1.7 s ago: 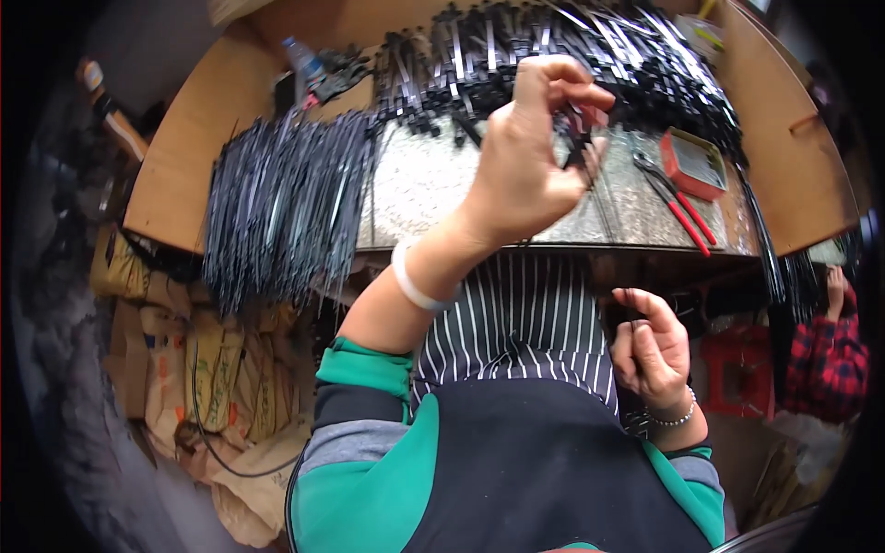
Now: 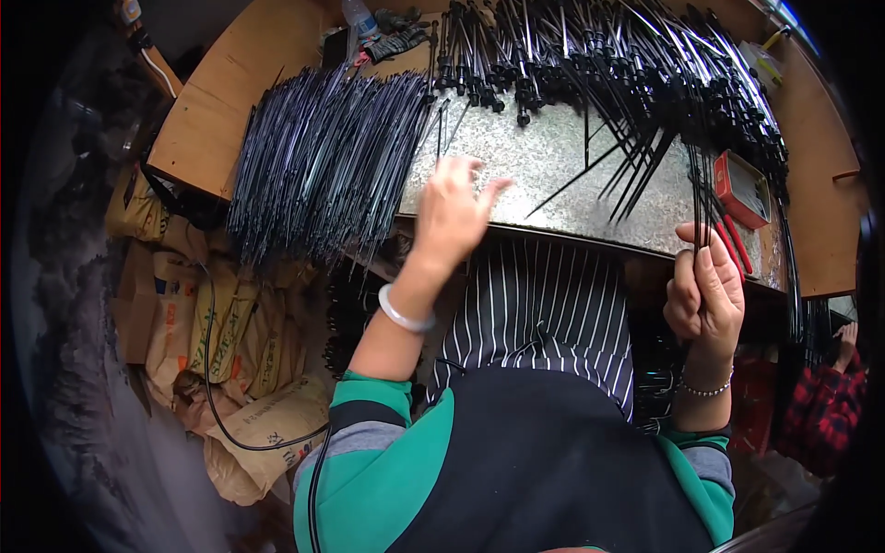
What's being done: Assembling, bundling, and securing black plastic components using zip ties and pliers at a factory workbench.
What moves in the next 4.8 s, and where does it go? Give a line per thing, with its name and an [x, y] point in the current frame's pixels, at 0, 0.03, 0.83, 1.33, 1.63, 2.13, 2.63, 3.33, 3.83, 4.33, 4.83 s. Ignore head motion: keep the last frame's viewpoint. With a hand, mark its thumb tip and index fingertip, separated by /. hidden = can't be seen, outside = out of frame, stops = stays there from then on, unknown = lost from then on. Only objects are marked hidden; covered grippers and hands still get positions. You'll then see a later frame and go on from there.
bundle of black umbrella ribs: [684, 145] [684, 145] [698, 150] [664, 215] [651, 221] [655, 219] [656, 216] [660, 221] stops
thin silver wire: hidden hidden hidden hidden hidden hidden hidden [693, 221] [686, 218] [678, 219] [675, 222]
left hand: [513, 199]/[501, 197] [482, 181]/[462, 181] [598, 193]/[593, 181] [697, 130]/[702, 143] [667, 188]/[671, 183] [658, 218]/[673, 189] [645, 219]/[687, 228] [657, 226]/[695, 233] [663, 227]/[695, 232] [665, 229]/[689, 234] [662, 232]/[685, 234]
right hand: [709, 244]/[680, 221] [711, 242]/[682, 219] [722, 236]/[692, 216] [654, 301]/[648, 296] [646, 292]/[650, 289] [633, 208]/[635, 189] [730, 183]/[730, 172] [703, 241]/[707, 225] [697, 236]/[701, 221] [694, 235]/[698, 219] [689, 238]/[690, 218]

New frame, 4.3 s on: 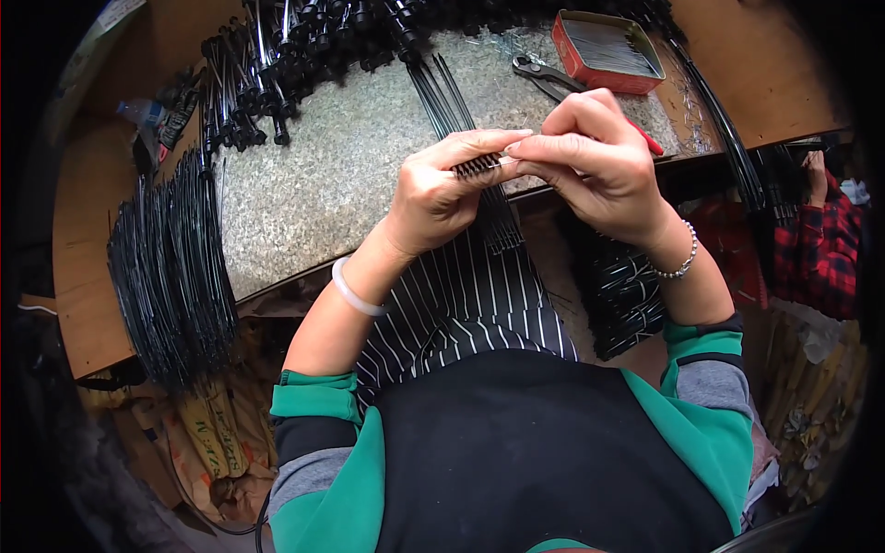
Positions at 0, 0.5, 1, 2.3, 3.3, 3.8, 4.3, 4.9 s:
bundle of black umbrella ribs: [478, 170] [480, 172] [477, 173] [484, 170] [483, 279] [425, 304] stops
thin silver wire: [487, 163] [481, 173] [467, 178] [476, 205] [513, 386] [369, 427] [380, 431] [368, 424]
left hand: [494, 169]/[527, 165] [492, 176]/[523, 166] [501, 181]/[520, 167] [513, 211]/[524, 174] [508, 322]/[515, 257] [444, 368]/[455, 313] [438, 358]/[457, 315] [429, 358]/[455, 322]
right hand: [529, 168]/[518, 149] [520, 178]/[497, 159] [528, 179]/[488, 167] [517, 206]/[495, 188] [592, 84]/[596, 79] [530, 201]/[521, 188] [523, 201]/[510, 188] [515, 203]/[501, 191]

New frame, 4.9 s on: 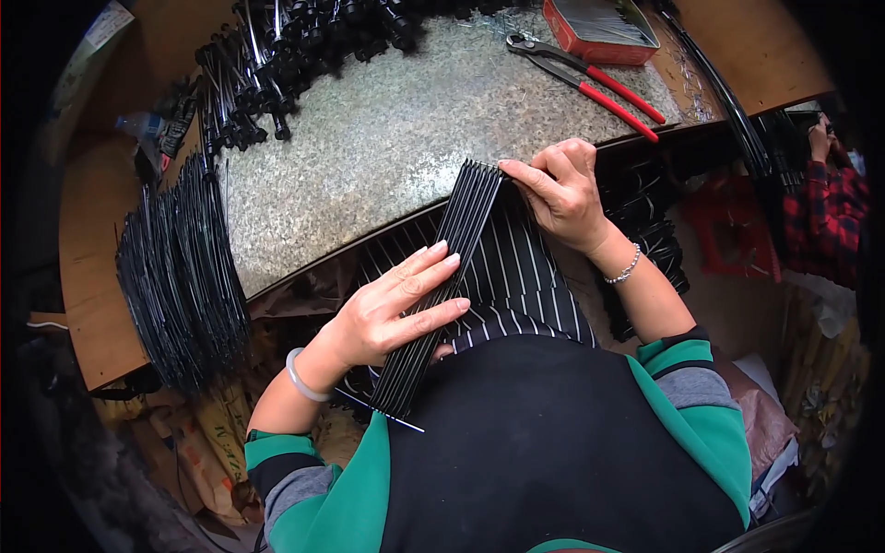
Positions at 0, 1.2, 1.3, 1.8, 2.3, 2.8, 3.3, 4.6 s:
bundle of black umbrella ribs: [437, 288] [428, 351] [447, 369] [515, 209] [528, 198] [498, 190] [470, 213] [410, 213]
umbrella shaft with black ends: hidden hidden hidden [243, 53] [124, 88] [119, 140] [301, 294] [340, 280]
thin silver wire: [383, 412] [368, 454] [437, 457] [468, 353] [488, 277] [479, 299] [465, 349] hidden
thin silver wire: [484, 166] [490, 203] [485, 194] [466, 158] [488, 141] [453, 110] [419, 127] [335, 152]
left hand: [443, 341]/[467, 302] [470, 397]/[482, 329] [509, 404]/[522, 331] [283, 94]/[264, 82] unknown
right hand: [520, 180]/[505, 168] [563, 291]/[515, 186] [557, 366]/[491, 255] [487, 252]/[465, 238] [506, 240]/[486, 223] [489, 231]/[457, 227] [474, 257]/[443, 260] [405, 253]/[390, 256]

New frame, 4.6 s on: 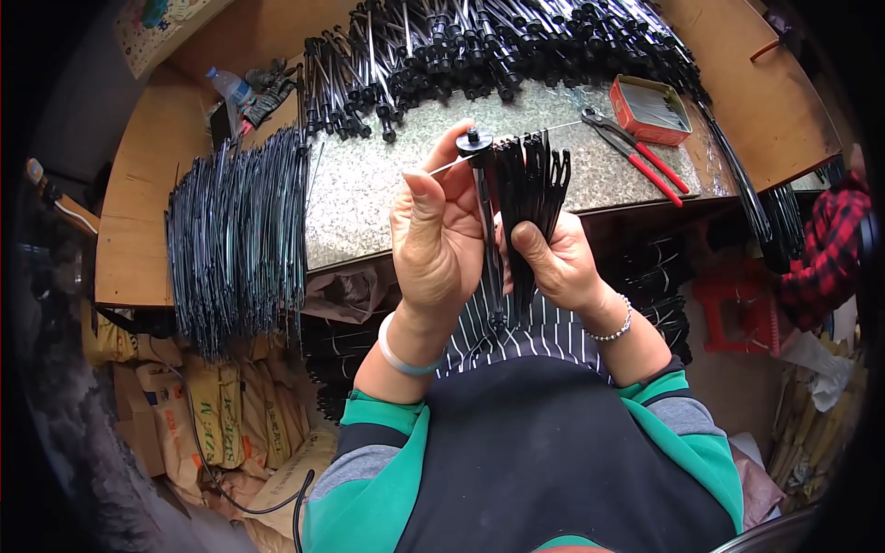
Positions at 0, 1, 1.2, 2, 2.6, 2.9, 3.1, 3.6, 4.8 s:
bundle of black umbrella ribs: [526, 207] [526, 209] [522, 210] [530, 216] [523, 200] [523, 204] [520, 207] [522, 220] [502, 218]
umbrella shaft with black ends: [487, 228] [504, 227] [504, 225] [512, 219] [512, 210] [505, 203] [507, 205] [512, 218] [502, 214]
thin silver wire: [501, 147] [533, 151] [522, 148] [543, 163] [538, 155] [530, 159] [522, 166] [531, 175] [502, 157]
left hand: [418, 178]/[461, 119] [462, 164]/[498, 134] [461, 152]/[506, 128] [488, 165]/[497, 136] [508, 165]/[510, 136] [497, 170]/[498, 133] [497, 174]/[492, 140] [501, 190]/[498, 156] [431, 177]/[490, 131]
right hand: [523, 230]/[494, 240] [524, 229]/[489, 209] [531, 224]/[492, 193] [534, 222]/[514, 192] [517, 214]/[514, 197] [519, 224]/[538, 181] [519, 227]/[536, 190] [528, 224]/[526, 200] [522, 232]/[504, 226]

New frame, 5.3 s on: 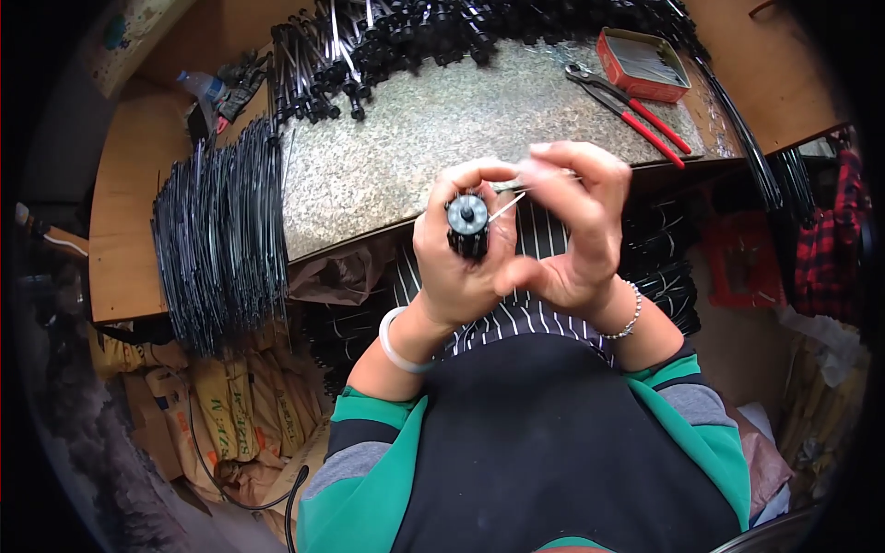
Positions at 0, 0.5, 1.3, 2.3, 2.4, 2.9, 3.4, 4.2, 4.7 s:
bundle of black umbrella ribs: [467, 241] [425, 219] [419, 196] [426, 222] [428, 221] [434, 216] [441, 211] [445, 205] [493, 79]
red-handled pliers: [626, 108] [624, 104] [562, 206] [549, 232] [563, 268] [556, 247] [555, 226] [602, 114] [624, 113]
umbrella shaft with black ends: [467, 228] [425, 208] [418, 184] [425, 210] [427, 209] [433, 204] [441, 199] [463, 215] [483, 4]
thin silver wire: [501, 209] [456, 202] [446, 172] [453, 207] [458, 204] [459, 200] [466, 194] hidden hidden
left hand: [510, 200]/[489, 165] [471, 180]/[466, 161] [457, 163]/[449, 147] [480, 193]/[472, 167] unknown
right hand: [502, 262]/[527, 174] [648, 121]/[660, 115] [600, 274]/[606, 234] [594, 283]/[581, 245] [615, 329]/[586, 301] [579, 297]/[563, 216] [599, 261]/[569, 203] [596, 148]/[604, 93] [463, 103]/[439, 55]

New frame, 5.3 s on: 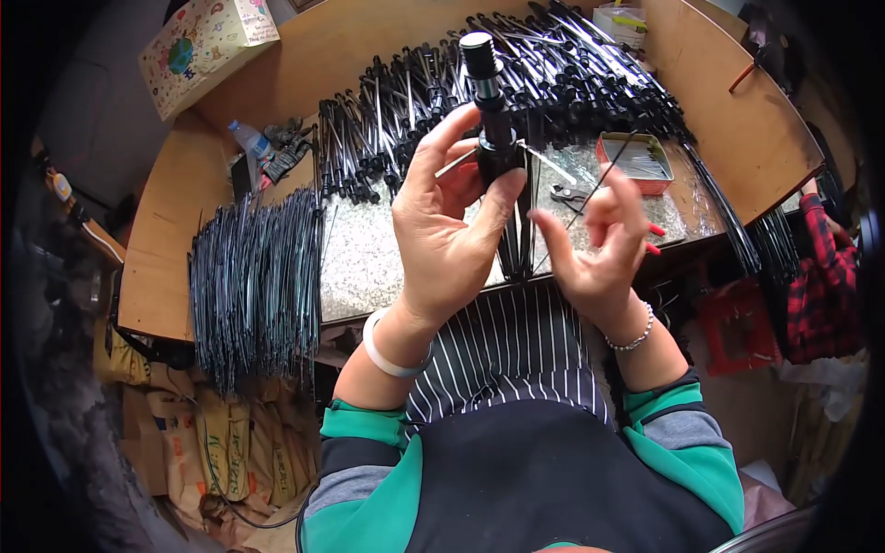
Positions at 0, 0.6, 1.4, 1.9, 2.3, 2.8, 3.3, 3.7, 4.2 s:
umbrella shaft with black ends: [501, 152] [507, 142] [487, 142] [485, 164] [486, 162] [483, 166] [494, 145] [490, 151] [502, 151]
thin silver wire: [523, 147] [522, 125] [497, 126] [495, 157] [498, 161] [503, 181] [507, 155] [509, 137] [521, 154]
left hand: [514, 174]/[482, 121] [513, 154]/[500, 109] [516, 160]/[478, 113] [503, 195]/[476, 145] [506, 197]/[469, 155] [508, 202]/[466, 162] [519, 169]/[479, 126] [473, 180]/[288, 103] [501, 181]/[436, 80]
right hand: [544, 214]/[588, 178] [528, 215]/[559, 137] [508, 201]/[519, 178] [529, 224]/[530, 208] [523, 229]/[519, 199] [514, 229]/[513, 193] [504, 213]/[518, 169] [516, 213]/[499, 165] [520, 218]/[490, 186]

